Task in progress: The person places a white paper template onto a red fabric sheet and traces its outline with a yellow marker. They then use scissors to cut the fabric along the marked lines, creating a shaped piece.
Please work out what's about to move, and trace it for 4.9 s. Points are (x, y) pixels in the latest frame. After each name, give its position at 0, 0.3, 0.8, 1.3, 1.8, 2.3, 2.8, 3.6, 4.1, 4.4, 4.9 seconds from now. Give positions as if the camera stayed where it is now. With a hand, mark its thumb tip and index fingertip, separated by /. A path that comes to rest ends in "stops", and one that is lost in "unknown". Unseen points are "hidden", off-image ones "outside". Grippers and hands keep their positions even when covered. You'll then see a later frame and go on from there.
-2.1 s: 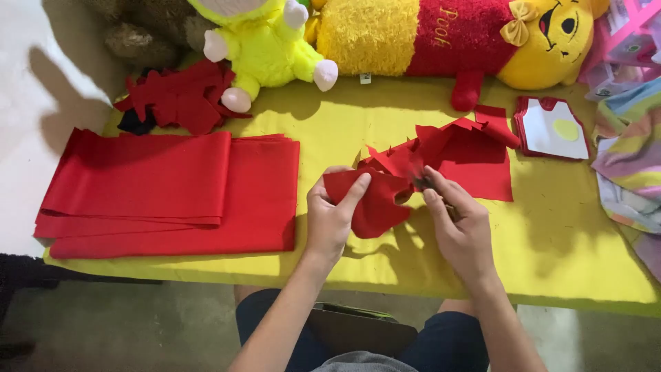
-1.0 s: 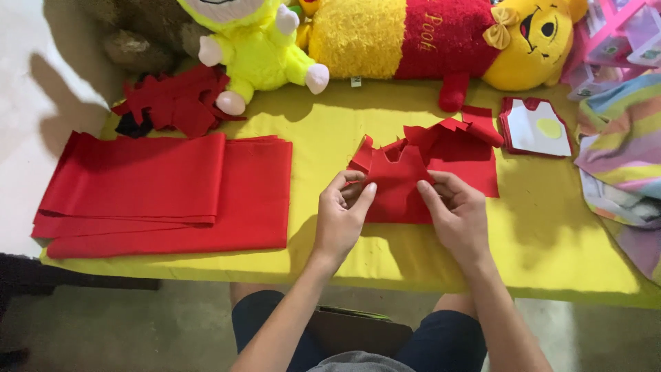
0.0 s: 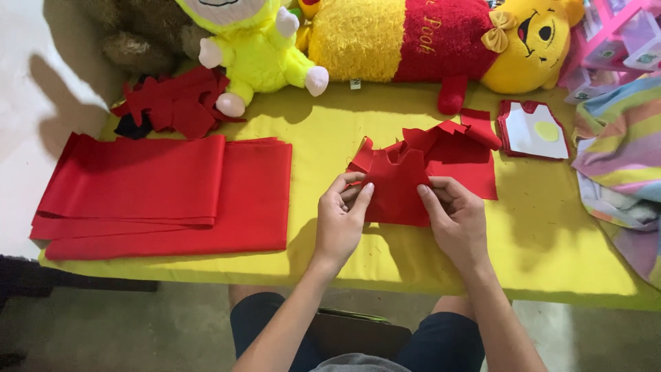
small red vest-shaped fabric piece: (396, 190) (388, 190) (389, 188) (389, 188) (389, 188) (389, 188) (389, 188) (531, 155) (550, 124) (550, 121) (545, 119)
white paper template: (534, 131) (534, 131) (534, 132) (555, 127) (451, 137) (326, 184) (337, 184) (329, 184) stops
yellow tailor's chalk: (546, 131) (546, 131) (548, 131) (564, 127) (458, 135) (331, 183) (340, 185) (335, 183) stops
left hand: (370, 188)/(370, 179) (376, 192)/(366, 166) (517, 187)/(515, 148) (523, 180)/(513, 137) (441, 141)/(418, 119) (321, 190)/(300, 169) (335, 197)/(322, 172) (496, 161)/(483, 139) (517, 137)/(513, 132) (522, 142)/(517, 130) (519, 145)/(516, 136)
right hand: (422, 189)/(417, 185) (518, 157)/(515, 163) (557, 152)/(566, 155) (588, 149)/(590, 153) (483, 156)/(489, 155) (353, 199)/(356, 193) (415, 189)/(429, 180) (546, 146)/(550, 144) (564, 116)/(568, 117) (559, 114)/(565, 114) (550, 122)/(550, 117)

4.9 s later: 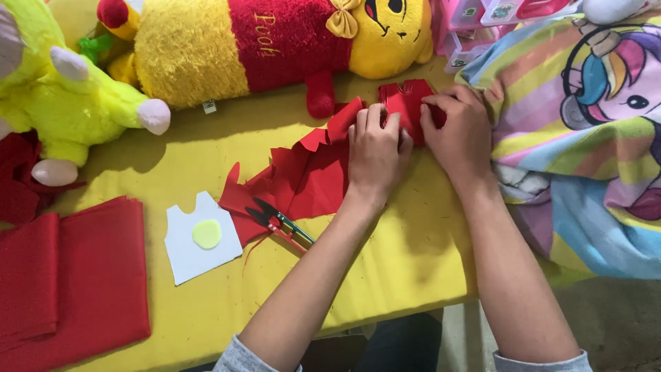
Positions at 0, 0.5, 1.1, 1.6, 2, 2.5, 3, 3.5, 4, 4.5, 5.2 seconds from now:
small red vest-shaped fabric piece: (410, 109) (407, 112) (407, 109) (399, 131) stops
red fabric sheet with jagged edges: (310, 176) (310, 176) (310, 176) (310, 176) (310, 176) (310, 176) (310, 176) (307, 182) (274, 182) (268, 178) (279, 244)
thread snip scissors: (279, 224) (279, 224) (279, 224) (279, 224) (279, 224) (264, 236) (303, 195) (267, 207) (287, 212) (299, 187) (341, 188)
left hand: (402, 137)/(395, 128) (405, 135)/(391, 105) (407, 135)/(391, 113) (399, 165)/(385, 136) (162, 256)/(142, 242) (165, 265)/(170, 237) (215, 250)/(201, 223) (211, 256)/(187, 225) (276, 241)/(244, 187) (249, 223)/(256, 220) (196, 261)/(184, 212)
right hand: (426, 105)/(425, 100) (426, 102)/(422, 95) (423, 104)/(418, 95) (423, 107)/(415, 99) (329, 183)/(335, 199) (263, 247)/(264, 220) (295, 203)/(296, 179) (254, 223)/(265, 206) (249, 204)/(278, 229) (269, 175)/(269, 190) (337, 216)/(339, 207)

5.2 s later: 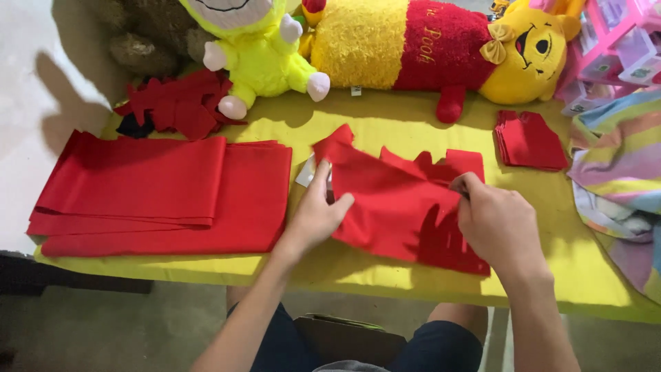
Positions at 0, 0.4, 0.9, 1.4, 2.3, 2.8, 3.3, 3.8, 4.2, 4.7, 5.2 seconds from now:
red fabric sheet with jagged edges: (403, 207) (396, 213) (406, 202) (395, 204) (404, 220) (403, 218) (391, 208) (399, 198) stops
white paper template: (307, 174) (307, 174) (307, 174) (307, 174) (307, 174) (323, 151) (362, 119) (416, 196) (403, 196) stops
yellow tailor's chalk: (332, 184) (332, 184) (332, 184) (332, 184) (332, 184) (308, 165) (345, 119) (399, 202) (419, 209) stops
thread snip scissors: (478, 172) (479, 180) (497, 178) (413, 203) (367, 143) (370, 140) (419, 135) (477, 178) (558, 159) (536, 126) (545, 133)
left hand: (348, 195)/(335, 160) (347, 192)/(335, 197) (360, 197)/(341, 175) (327, 164)/(327, 159) (363, 200)/(348, 206) (362, 198)/(343, 193) (333, 194)/(321, 190) (420, 229)/(425, 187) (490, 204)/(497, 177) (529, 187)/(523, 146) (537, 187)/(559, 150)
right hand: (462, 196)/(459, 191) (456, 175)/(473, 175) (485, 180)/(494, 148) (429, 213)/(404, 187) (342, 160)/(371, 157) (345, 156)/(349, 153) (385, 121)/(384, 126) (450, 180)/(461, 179) (540, 147)/(558, 153) (533, 128)/(549, 116) (542, 139)/(550, 122)

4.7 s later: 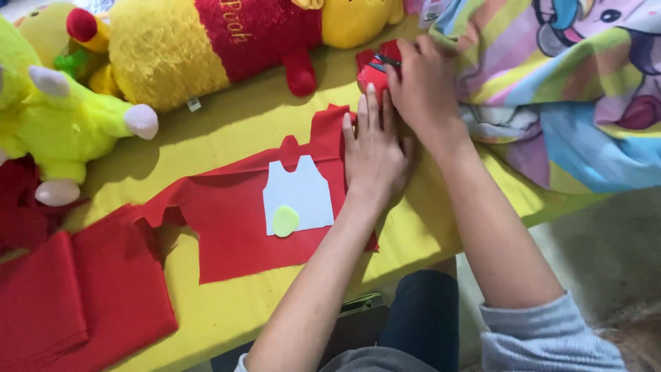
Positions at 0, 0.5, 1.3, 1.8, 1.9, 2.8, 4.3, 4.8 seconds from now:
red fabric sheet with jagged edges: (279, 202) (279, 202) (279, 202) (279, 202) (279, 202) (279, 202) (292, 210) (308, 205)
white paper template: (296, 197) (296, 197) (318, 192) (334, 184) (333, 186) (333, 194) (336, 182) (338, 179)
yellow tailor's chalk: (285, 220) (285, 220) (285, 220) (312, 219) (311, 218) (372, 161) hidden hidden
thread snip scissors: (386, 64) (391, 71) (383, 87) stops
left hand: (407, 133)/(383, 91) (405, 135)/(405, 88) (230, 254)/(225, 226) (268, 258)/(261, 209) (271, 257)/(264, 207) (301, 241)/(289, 196) (293, 209)/(280, 178) (288, 170)/(295, 161)
right hand: (388, 66)/(398, 45) (396, 76)/(395, 54) (316, 232)/(312, 176) (305, 234)/(314, 177) (311, 228)/(314, 177) (388, 165)/(370, 139) (326, 161)/(354, 134) (324, 157)/(346, 141)

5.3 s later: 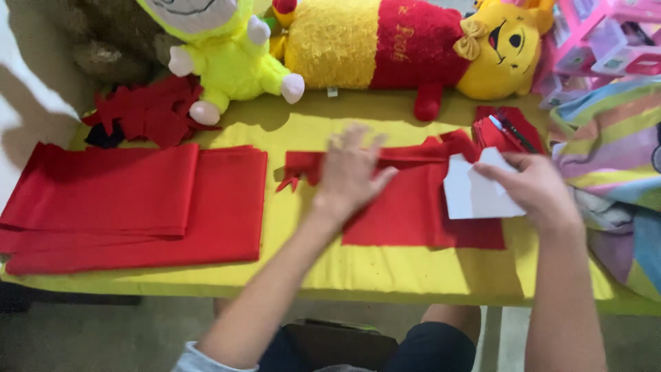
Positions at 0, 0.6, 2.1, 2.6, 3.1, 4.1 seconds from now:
red fabric sheet with jagged edges: (413, 196) (419, 188) (408, 183) stops
white paper template: (481, 187) (393, 202) (378, 214) stops
left hand: (395, 170)/(384, 137) (333, 170)/(335, 142) (360, 237)/(366, 203) (364, 242)/(364, 201) (363, 242)/(362, 201) (377, 257)/(376, 216)
right hand: (471, 166)/(502, 157) (386, 185)/(393, 175) (399, 216)/(388, 206) (391, 225)/(389, 210) stops

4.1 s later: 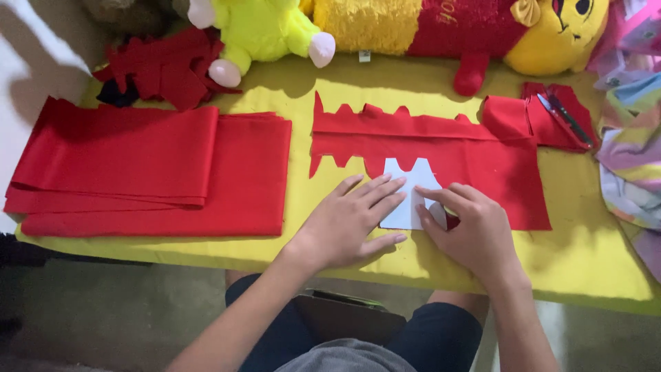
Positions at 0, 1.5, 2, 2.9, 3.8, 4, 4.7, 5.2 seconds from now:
yellow tailor's chalk: hidden hidden (419, 157) (393, 151) (393, 150) (387, 154) (379, 159) (379, 174)
left hand: (405, 241)/(405, 197) (423, 221)/(407, 186) (440, 232)/(402, 209) (444, 236)/(410, 185) (442, 236)/(410, 188) (446, 233)/(412, 187) (439, 234)/(409, 188) (439, 232)/(408, 183)
right hand: (419, 210)/(419, 194) (442, 181)/(425, 182) (421, 165)/(415, 123) (393, 154)/(389, 150) (394, 155)/(387, 145) (388, 159)/(384, 151) (405, 143)/(405, 146) (410, 178)/(383, 181)

